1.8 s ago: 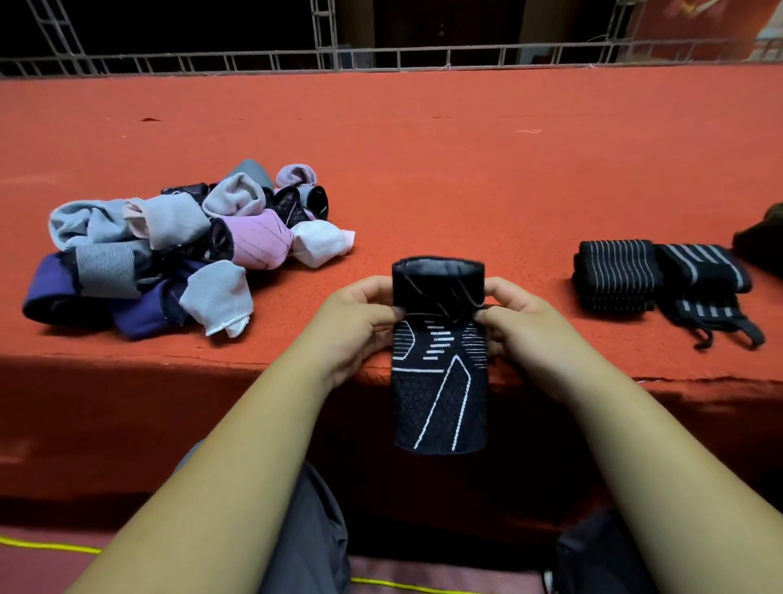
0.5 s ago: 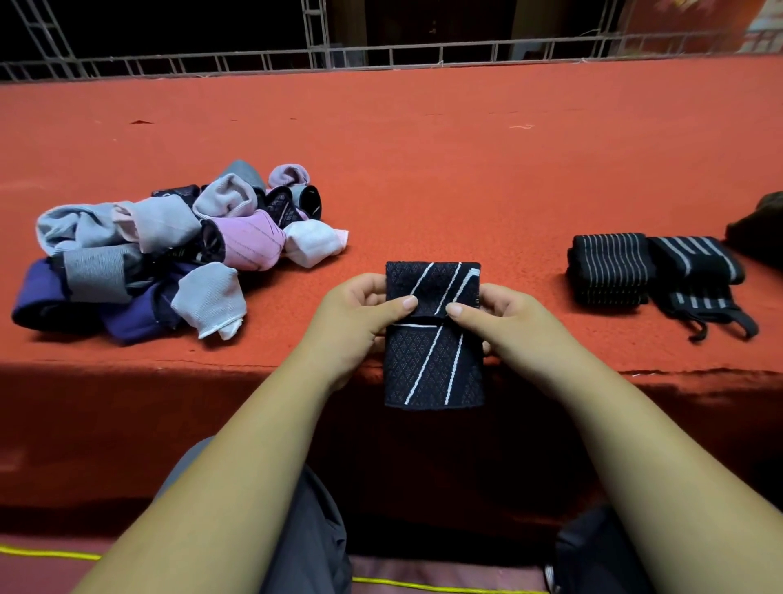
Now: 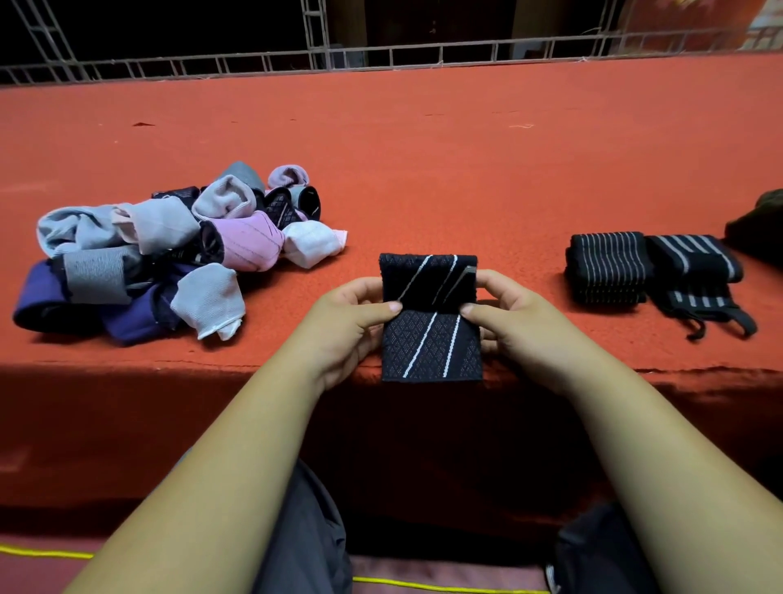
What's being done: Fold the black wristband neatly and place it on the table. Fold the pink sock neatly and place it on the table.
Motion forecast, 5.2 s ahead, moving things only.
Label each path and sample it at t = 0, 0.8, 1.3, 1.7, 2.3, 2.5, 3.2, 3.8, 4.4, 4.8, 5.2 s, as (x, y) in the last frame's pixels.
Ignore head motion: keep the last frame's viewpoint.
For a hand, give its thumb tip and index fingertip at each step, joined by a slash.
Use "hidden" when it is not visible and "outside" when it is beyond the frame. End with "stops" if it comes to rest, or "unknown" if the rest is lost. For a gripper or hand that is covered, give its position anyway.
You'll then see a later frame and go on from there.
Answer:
black wristband with white pattern: (429, 317) (428, 310) (431, 281) (452, 223) (455, 227) stops
pale pink patterned sock: (312, 242) (312, 242) (312, 242) (312, 242) (312, 242) (312, 242) (314, 236) (391, 261) (409, 276) (409, 268) (423, 293)
left hand: (399, 316)/(404, 293) (406, 303)/(408, 286) (402, 291)/(375, 278) (412, 243)/(426, 222) (433, 264)/(433, 238) (434, 264)/(432, 244) (334, 280)/(337, 252) (373, 257)/(365, 254) (381, 267)/(380, 276) (334, 252)/(348, 250) (353, 261)/(364, 248)
right hand: (462, 312)/(444, 289) (461, 297)/(444, 290) (455, 285)/(476, 278) (483, 245)/(481, 235) (470, 266)/(474, 254) (474, 267)/(473, 257) (438, 285)/(421, 287) (422, 277)/(422, 238) (427, 284)/(427, 283) (471, 269)/(470, 274) (483, 260)/(493, 307)

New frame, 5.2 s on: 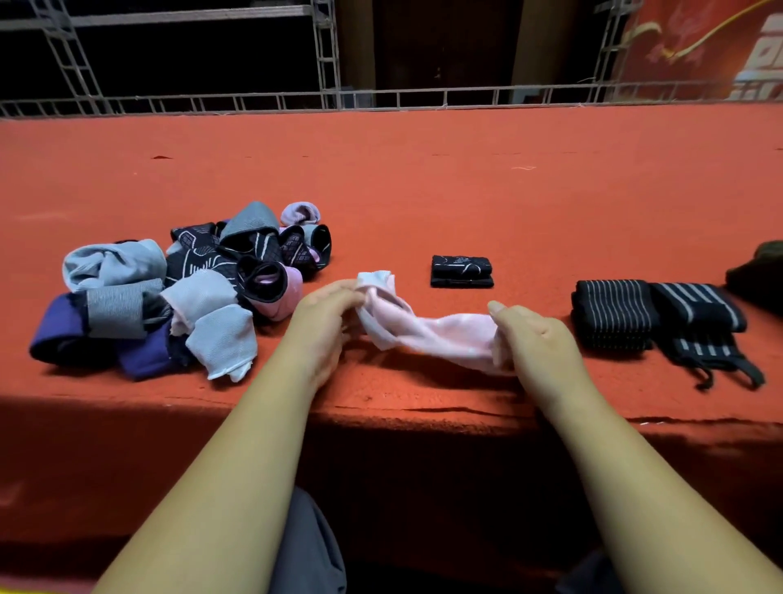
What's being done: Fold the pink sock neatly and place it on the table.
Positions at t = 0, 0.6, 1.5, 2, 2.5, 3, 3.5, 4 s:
pale pink patterned sock: (433, 336) (424, 367) (415, 356) (435, 386) (417, 385) (421, 385) (428, 394) (425, 395)
left hand: (366, 303)/(376, 290) (412, 352)/(386, 341) (351, 270)/(364, 276) (395, 271)/(412, 279) (386, 278)/(394, 282) (387, 267)/(404, 282) (404, 291)/(407, 289) (398, 295)/(407, 291)
right hand: (493, 306)/(503, 353) (463, 371)/(436, 319) (456, 344)/(463, 403) (424, 359)/(422, 313) (428, 355)/(441, 322) (456, 326)/(454, 325) (448, 348)/(465, 308) (463, 323)/(457, 337)

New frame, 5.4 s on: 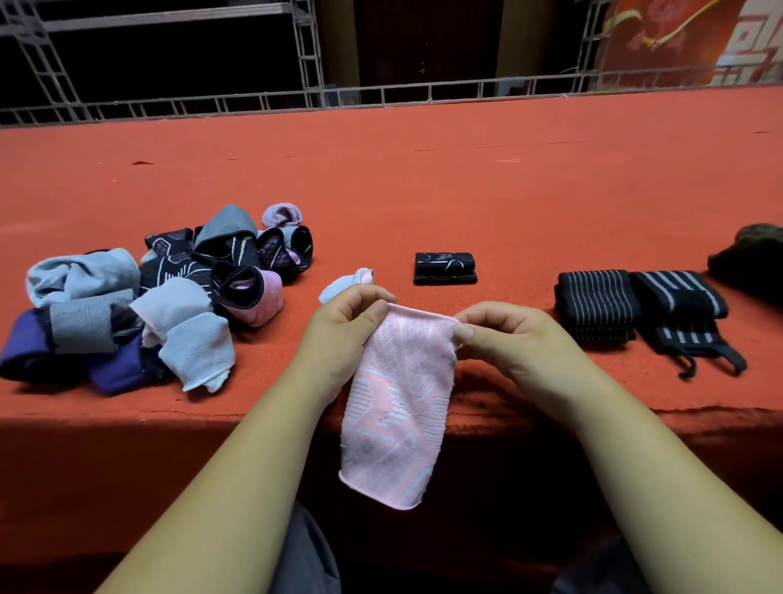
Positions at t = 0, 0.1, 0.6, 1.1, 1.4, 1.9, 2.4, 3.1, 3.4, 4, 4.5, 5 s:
pale pink patterned sock: (400, 403) (400, 402) (412, 392) (423, 374) (425, 372) (429, 366) (443, 378) (435, 366) (442, 355) (440, 342) (454, 339) (439, 325)
left hand: (383, 305)/(393, 304) (383, 304)/(393, 302) (376, 292)/(380, 276) (396, 312)/(401, 315) (396, 312)/(403, 313) (396, 331)/(403, 318) (394, 338)/(409, 322) (416, 332)/(408, 315) (419, 339)/(423, 324) (413, 347)/(416, 314) (410, 323)/(431, 324) (415, 325)/(420, 313)
right hand: (457, 333)/(451, 337) (460, 330)/(455, 333) (447, 330)/(448, 319) (453, 328)/(454, 342) (457, 339)/(455, 342) (465, 342)/(453, 331) (478, 336)/(459, 327) (452, 346)/(451, 326) (460, 333)/(455, 322) (469, 338)/(456, 318) (479, 328)/(467, 315) (485, 291)/(447, 322)

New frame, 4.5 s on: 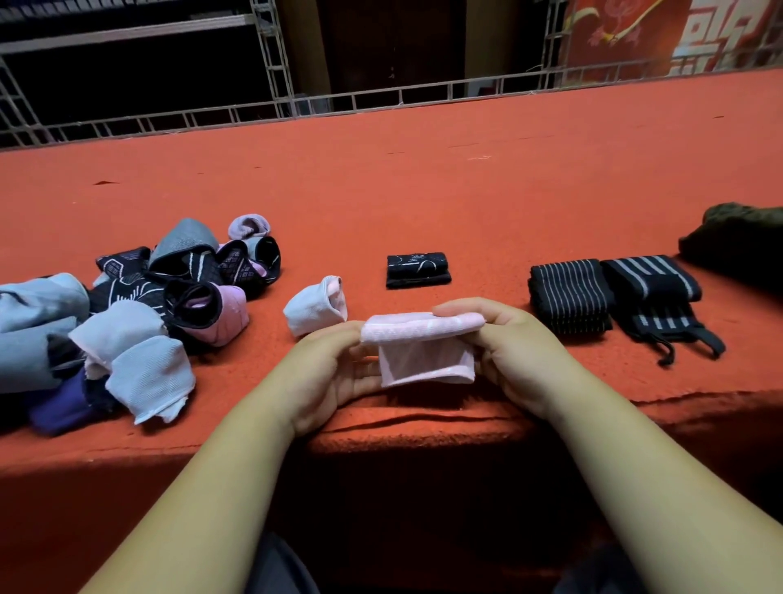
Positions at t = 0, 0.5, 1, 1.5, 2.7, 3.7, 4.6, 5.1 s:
pale pink patterned sock: (423, 344) (407, 330) (411, 312) (418, 264) (419, 252) (414, 258) stops
pale pink patterned sock: (316, 306) (316, 306) (316, 306) (316, 306) (316, 306) (354, 306) (363, 287) (359, 353)
left hand: (378, 330)/(401, 329) (383, 332)/(389, 319) (381, 309)/(353, 309) (386, 289)/(393, 267) (401, 287)/(405, 271) (337, 314)/(342, 316) (276, 300)/(278, 293) (318, 330)/(311, 320)
right hand: (451, 330)/(436, 317) (452, 291)/(416, 326) (439, 320)/(462, 299) (459, 278)/(451, 263) (447, 292)/(431, 275) (359, 305)/(360, 326) (446, 289)/(438, 281) (411, 337)/(414, 351)

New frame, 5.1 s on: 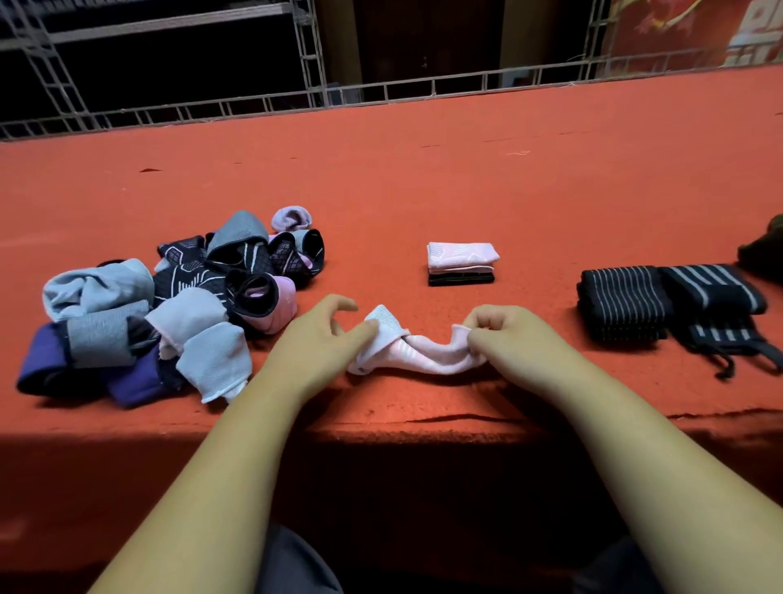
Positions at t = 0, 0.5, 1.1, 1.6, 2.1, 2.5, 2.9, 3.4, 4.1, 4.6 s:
pale pink patterned sock: (412, 349) (435, 371) (400, 332) (439, 404) (428, 407) (437, 406) (452, 419) (445, 415) (464, 398) (456, 377)
left hand: (372, 325)/(364, 314) (391, 339)/(385, 340) (306, 295)/(332, 301) (373, 328)/(358, 337) (378, 338)/(379, 344) (380, 311)/(395, 320) (425, 330)/(432, 321) (418, 305)/(422, 322) (429, 324)/(429, 308) (424, 342)/(434, 323)
right hand: (462, 336)/(465, 350) (456, 354)/(468, 373) (478, 328)/(487, 346) (493, 312)/(497, 358) (449, 388)/(445, 381) (452, 388)/(466, 393) (438, 351)/(436, 357) (429, 352)/(445, 368) (491, 303)/(475, 306) (485, 333)/(475, 336)

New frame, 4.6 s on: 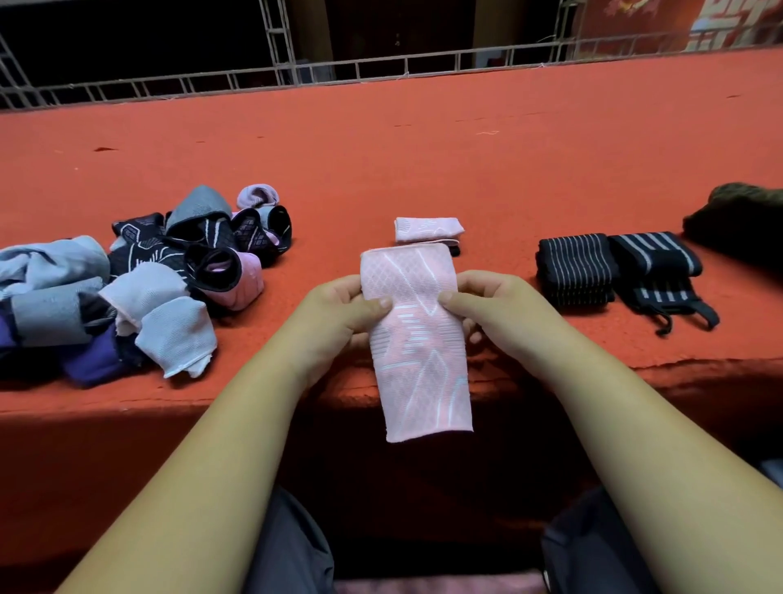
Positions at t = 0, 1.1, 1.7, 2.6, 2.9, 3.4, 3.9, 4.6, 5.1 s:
pale pink patterned sock: (417, 342) (419, 342) (422, 348) (417, 333) (418, 321) (411, 304) (417, 313) (416, 288) (417, 272)
left hand: (387, 309)/(397, 292) (377, 298)/(392, 285) (379, 305)/(394, 287) (389, 297)/(391, 286) (399, 317)/(403, 292) (382, 319)/(398, 281) (372, 298)/(404, 307) (390, 293)/(378, 297) (384, 294)/(395, 281)
right hand: (445, 298)/(436, 302) (440, 307)/(424, 276) (457, 299)/(434, 288) (434, 311)/(426, 304) (432, 299)/(427, 293) (442, 310)/(421, 283) (467, 319)/(436, 308) (446, 295)/(444, 287) (448, 291)/(453, 276)

